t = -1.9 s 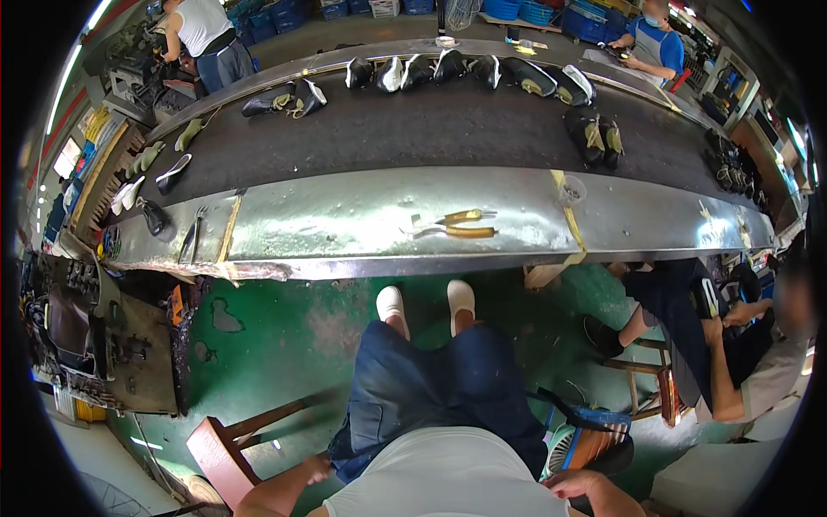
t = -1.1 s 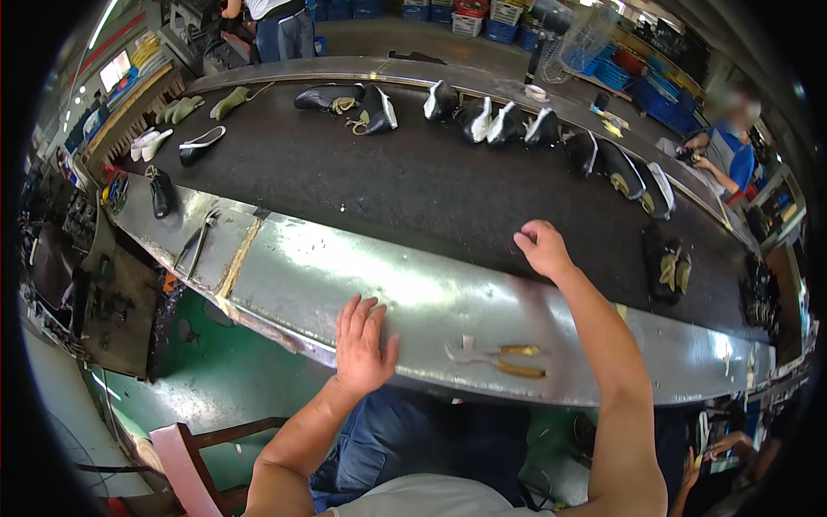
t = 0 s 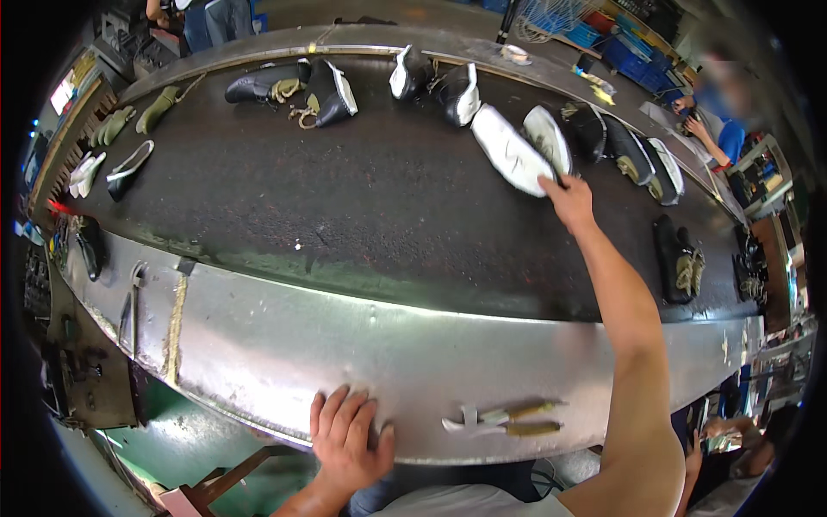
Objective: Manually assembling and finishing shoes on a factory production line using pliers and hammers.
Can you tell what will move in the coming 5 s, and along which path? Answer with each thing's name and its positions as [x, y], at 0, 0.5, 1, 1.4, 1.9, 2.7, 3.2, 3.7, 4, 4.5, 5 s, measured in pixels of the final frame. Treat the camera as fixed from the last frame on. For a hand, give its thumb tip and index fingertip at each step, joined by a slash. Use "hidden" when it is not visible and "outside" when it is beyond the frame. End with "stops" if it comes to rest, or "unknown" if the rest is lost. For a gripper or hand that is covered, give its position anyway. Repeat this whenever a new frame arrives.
lasting pliers with yellowish handles: [504, 419] [504, 419] [504, 419] [504, 419] [504, 419] [504, 419] [504, 419] [504, 419] [491, 413] [548, 513] outside
black shoe on olive last: [549, 140] [415, 379] [421, 359] outside outside outside outside outside outside outside outside
black shoe on olive last: [510, 151] [325, 395] [312, 389] [319, 389] stops
left hand: [382, 428]/[373, 405] [453, 456]/[421, 414] [351, 453]/[347, 446] outside/[466, 511] outside/[445, 509] outside/[440, 490] outside/[445, 482] outside/[496, 495] [486, 510]/[503, 483] [477, 505]/[466, 469] [477, 508]/[476, 480]
right hand: [541, 181]/[554, 185] [439, 426]/[440, 392] [433, 361]/[436, 334] outside outside [459, 508]/[470, 506] [539, 457]/[532, 465] [511, 431]/[544, 397] [496, 426]/[516, 394] outside/[527, 516] outside

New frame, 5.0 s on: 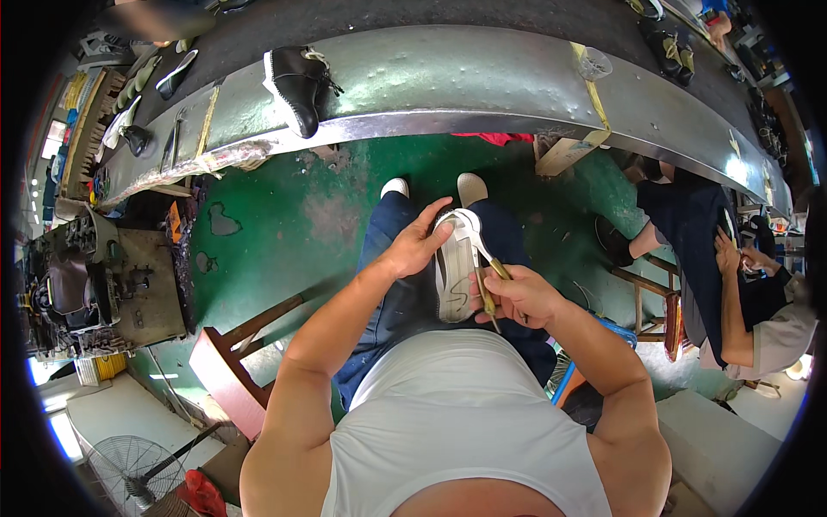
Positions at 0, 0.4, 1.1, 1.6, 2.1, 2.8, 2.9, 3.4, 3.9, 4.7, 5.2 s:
lasting pliers with yellowish handles: [479, 261] [464, 243] [504, 296] hidden hidden [514, 312] stops
black shoe on olive last: [455, 268] [447, 268] [414, 224] [449, 241] [469, 269] [471, 271] [474, 270] [480, 274] [484, 221] [453, 252] [453, 266]
left hand: [452, 225]/[452, 201] [434, 225]/[432, 205] [416, 241]/[384, 182] [456, 262]/[434, 202] [464, 289]/[464, 226] [442, 207]/[453, 208] [447, 208]/[455, 209] [461, 217]/[466, 225] [460, 213]/[455, 200] [437, 231]/[437, 238] [436, 279]/[453, 255]
right hand: [486, 275]/[474, 283] [473, 261]/[477, 252] [517, 321]/[514, 296] [487, 230]/[464, 247] [481, 242]/[461, 253] [485, 271]/[468, 280] [490, 265]/[472, 277] [482, 310]/[493, 252] [493, 229]/[502, 191] [462, 250]/[474, 228] [468, 281]/[473, 243]

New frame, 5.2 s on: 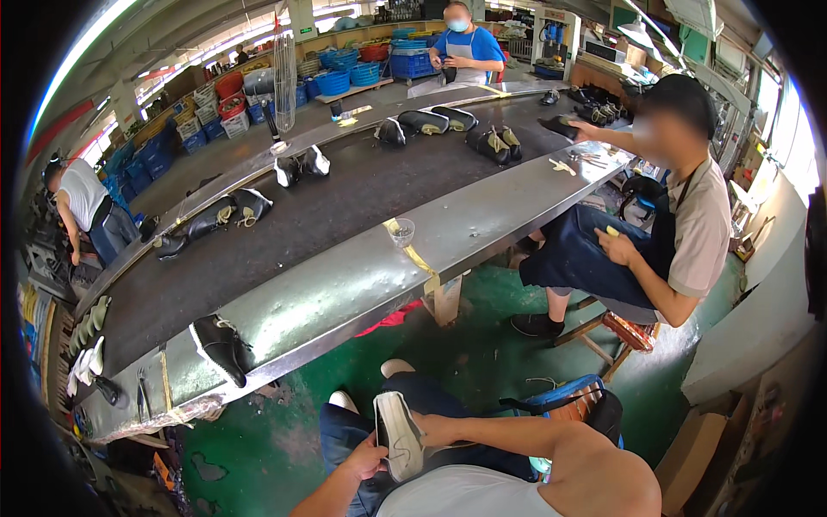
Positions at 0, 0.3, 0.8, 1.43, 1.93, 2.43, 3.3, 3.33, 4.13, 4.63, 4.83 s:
lasting pliers with yellowish handles: [446, 447] [446, 449] [430, 435] [395, 446] [390, 425] [382, 395] [438, 415] [436, 414] [394, 429] [393, 417] [385, 416]
black shoe on olive last: [399, 436] [399, 437] [413, 428] [412, 431] [410, 426] [405, 423] [357, 417] [362, 415] [406, 432] [415, 428] [418, 431]
left hand: [391, 451]/[395, 428] [389, 450]/[391, 441] [415, 455]/[392, 432] [380, 441]/[394, 437] [394, 441]/[385, 429] [416, 441]/[399, 417] [365, 416]/[338, 384] [369, 408]/[346, 382] [390, 433]/[389, 432] [402, 425]/[398, 430] [384, 414]/[401, 414]
right hand: [418, 440]/[406, 412] [464, 462]/[458, 439] [480, 441]/[470, 429] [444, 450]/[447, 441] [439, 426]/[431, 413] [423, 416]/[434, 412] [467, 410]/[467, 421] [467, 412]/[467, 420] [445, 442]/[448, 437] [442, 424]/[450, 426] [433, 417]/[447, 411]

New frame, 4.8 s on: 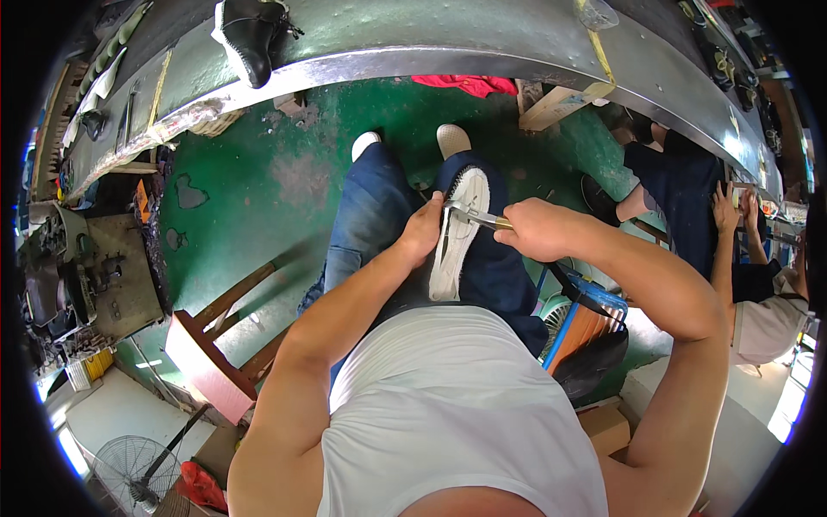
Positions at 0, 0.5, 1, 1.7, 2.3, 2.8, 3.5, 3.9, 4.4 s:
lasting pliers with yellowish handles: [485, 218] [451, 242] [502, 228] [462, 266] [463, 295] [477, 242] [483, 277] stops
black shoe on olive last: [457, 234] [427, 215] [434, 224] [448, 238] [475, 226] [469, 228] [413, 56] [422, 47] outside
left hand: [433, 191]/[447, 200] [424, 204]/[430, 195] [445, 205]/[439, 197] [456, 213]/[451, 204] [450, 243]/[430, 203] [449, 269]/[422, 219] [367, 65]/[449, 70] [372, 60]/[448, 52] [412, 64]/[447, 78]
right hand: [500, 237]/[516, 238] [452, 266]/[460, 271] [503, 244]/[501, 256] [492, 281]/[486, 255] [506, 300]/[502, 292] [491, 278]/[500, 278] [497, 281]/[508, 250] [451, 183]/[485, 73] [457, 125]/[488, 63]

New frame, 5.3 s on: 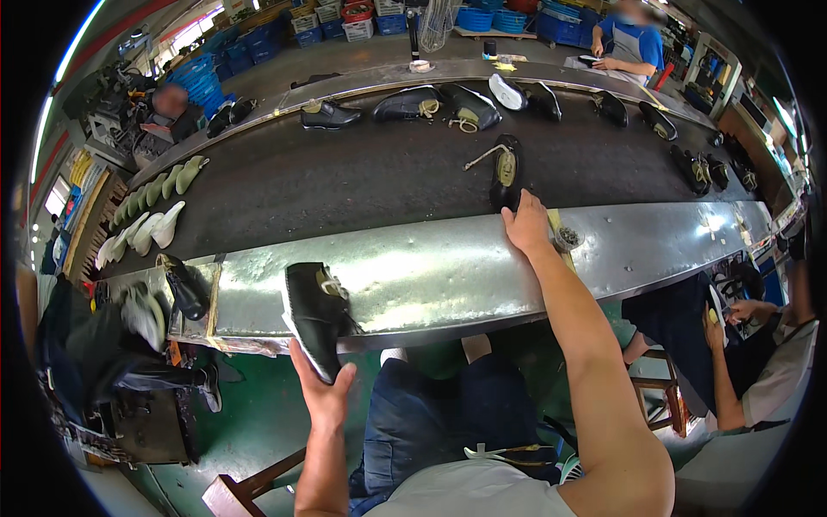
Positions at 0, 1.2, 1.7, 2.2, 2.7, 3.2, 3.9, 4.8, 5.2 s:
lasting pliers with yellowish handles: [507, 456] [591, 395] [489, 391] [457, 395] [492, 424] [476, 417] [532, 426] [498, 402] [488, 445]
black shoe on olive last: [508, 174] [549, 262] stops
black shoe on olive last: [315, 317] [452, 437] [467, 445] [472, 442] [464, 440] [456, 441] [454, 441] [464, 440] [469, 435]
left hand: [334, 362]/[301, 333] [481, 417]/[460, 386] [467, 425]/[463, 388] [481, 414]/[478, 390] [460, 404]/[460, 384] [451, 409]/[451, 390] [465, 450]/[428, 412] [450, 443]/[461, 423] [466, 463]/[452, 428]
right hand: [507, 209]/[526, 190] [591, 406]/[585, 401] [480, 431]/[491, 406] [490, 402]/[486, 391] [493, 450]/[488, 445] [484, 437]/[486, 428] [525, 454]/[519, 438] [495, 436]/[506, 414] [508, 453]/[501, 437]

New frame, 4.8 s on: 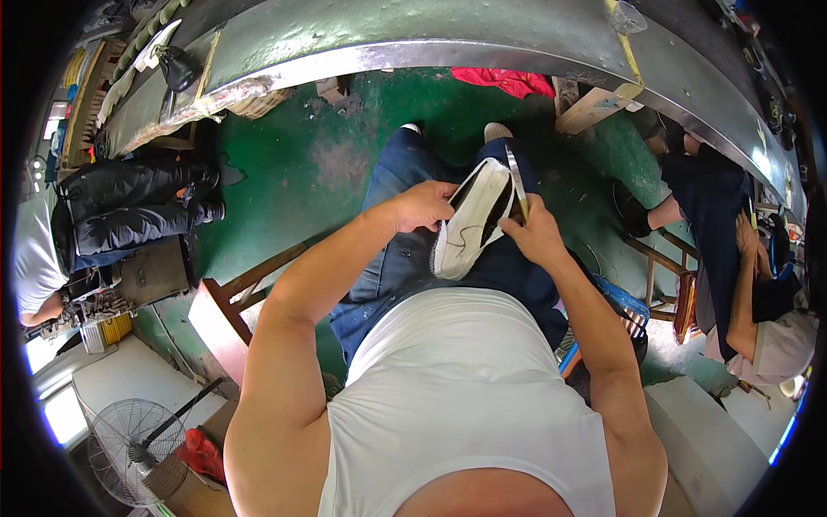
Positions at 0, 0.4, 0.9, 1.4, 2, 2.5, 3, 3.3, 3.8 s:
lasting pliers with yellowish handles: [518, 185] [498, 232] [494, 236] [481, 233] [497, 209] [500, 179] [541, 227] [557, 234] [524, 236]
black shoe on olive last: [470, 218] [478, 215] [484, 213] [474, 212] [478, 206] [476, 210] [475, 192] [478, 159] [484, 216]
left hand: [453, 219]/[471, 201] [468, 252]/[459, 207] [469, 255]/[458, 202] [437, 198]/[457, 203] [459, 205]/[455, 179] [477, 228]/[477, 193] [447, 235]/[441, 184] [485, 135]/[465, 102] [475, 217]/[466, 202]
right hand: [508, 224]/[525, 202] [521, 247]/[516, 223] [514, 255]/[511, 242] [495, 255]/[503, 247] [509, 232]/[513, 221] [506, 199]/[519, 204] [540, 235]/[531, 244] [550, 247]/[545, 249] [534, 266]/[535, 257]

